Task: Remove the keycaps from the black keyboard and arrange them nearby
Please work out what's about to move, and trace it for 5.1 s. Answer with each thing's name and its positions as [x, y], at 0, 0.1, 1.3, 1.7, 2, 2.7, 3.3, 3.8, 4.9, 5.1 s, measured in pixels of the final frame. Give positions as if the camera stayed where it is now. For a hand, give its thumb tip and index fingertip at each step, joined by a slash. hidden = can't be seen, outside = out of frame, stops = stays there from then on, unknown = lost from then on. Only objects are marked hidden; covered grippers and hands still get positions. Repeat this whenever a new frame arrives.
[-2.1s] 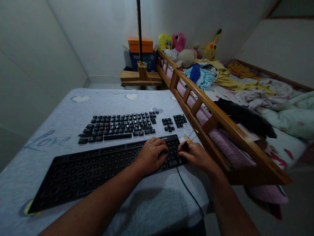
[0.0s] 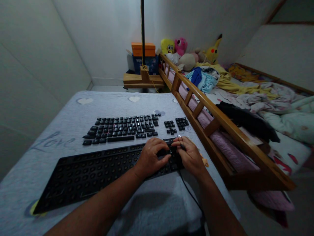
black-handled wire keycap puller: [181, 146] [180, 147] hidden hidden hidden [194, 127] [202, 148] [193, 163] [189, 170] [189, 170]
small black keycap: [173, 149] [173, 149] [187, 128] stops
right hand: [178, 148]/[172, 148] [177, 150]/[170, 148] [189, 129]/[186, 128] [188, 130]/[185, 128] [188, 129]/[184, 126] [189, 127]/[187, 126] [196, 145]/[190, 150] [184, 165]/[181, 167] [180, 167]/[175, 168] [180, 166]/[175, 169]

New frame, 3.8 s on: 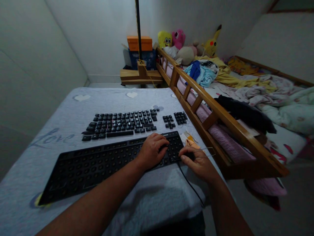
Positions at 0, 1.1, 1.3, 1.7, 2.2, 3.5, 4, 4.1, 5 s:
black-handled wire keycap puller: [192, 155] [188, 161] [187, 161] [183, 152] [185, 153] [182, 155] [185, 161] [185, 162] [180, 140]
right hand: [183, 157]/[180, 158] [179, 158]/[174, 160] [179, 157]/[174, 161] [177, 153]/[174, 158] [178, 154]/[176, 158] [176, 158]/[175, 157] [177, 160]/[175, 161] [177, 161]/[175, 162] [175, 151]/[175, 149]

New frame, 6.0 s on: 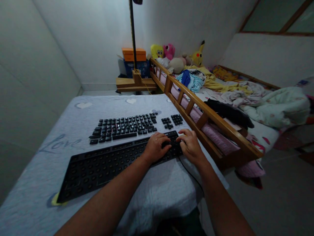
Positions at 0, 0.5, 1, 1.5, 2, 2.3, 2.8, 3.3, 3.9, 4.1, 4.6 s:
black-handled wire keycap puller: [181, 140] [177, 141] hidden hidden hidden hidden [193, 130] [194, 144] [193, 151] stops
wide black keycap: [174, 144] [170, 142] [179, 126] stops
right hand: [183, 142]/[176, 142] [173, 144]/[170, 141] [180, 127]/[178, 125] [181, 128]/[178, 126] [180, 128]/[179, 127] [181, 127]/[179, 126] [194, 123]/[187, 127] [185, 144]/[188, 147] [185, 150]/[185, 154] [185, 148]/[186, 152] [185, 148]/[183, 151]

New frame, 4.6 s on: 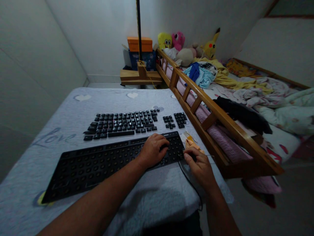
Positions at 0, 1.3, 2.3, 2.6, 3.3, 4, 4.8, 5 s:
black-handled wire keycap puller: [194, 157] [195, 159] [195, 155] [191, 154] [186, 143] [184, 137] [185, 138] [182, 140]
long black keycap: [183, 154] [183, 154] [183, 154] [183, 154] [183, 154] [179, 147] [174, 140] [171, 142]
left hand: [166, 148]/[169, 146] [166, 147]/[170, 146] [167, 148]/[170, 147] [167, 148]/[170, 147] [167, 148]/[170, 147] [173, 153]/[172, 146] [167, 144]/[168, 145] [168, 145]/[168, 140]
right hand: [185, 154]/[183, 156] [186, 155]/[184, 158] [187, 151]/[184, 156] [184, 155]/[183, 156] [181, 151]/[181, 151] [178, 144]/[178, 144] [177, 139]/[175, 140] [175, 139]/[172, 140]

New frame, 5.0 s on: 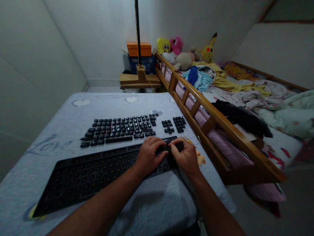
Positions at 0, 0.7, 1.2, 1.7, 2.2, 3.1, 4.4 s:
black-handled wire keycap puller: [181, 146] [178, 148] [174, 149] [194, 129] hidden hidden hidden
long black keycap: [169, 148] [168, 148] [168, 149] [188, 128] stops
right hand: [174, 145]/[171, 146] [172, 146]/[170, 147] [171, 152]/[165, 146] [188, 131]/[186, 128] [187, 132]/[184, 129] stops

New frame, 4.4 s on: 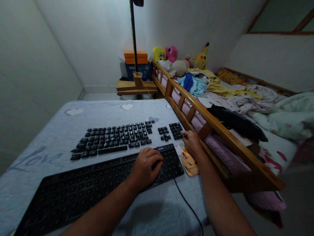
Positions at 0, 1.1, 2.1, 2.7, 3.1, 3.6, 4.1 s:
black-handled wire keycap puller: hidden hidden [200, 158] [192, 178] [190, 181] [190, 177] [188, 179]
right hand: [183, 137]/[180, 136] [179, 138]/[176, 137] [189, 155]/[187, 159] [182, 172]/[182, 173] stops

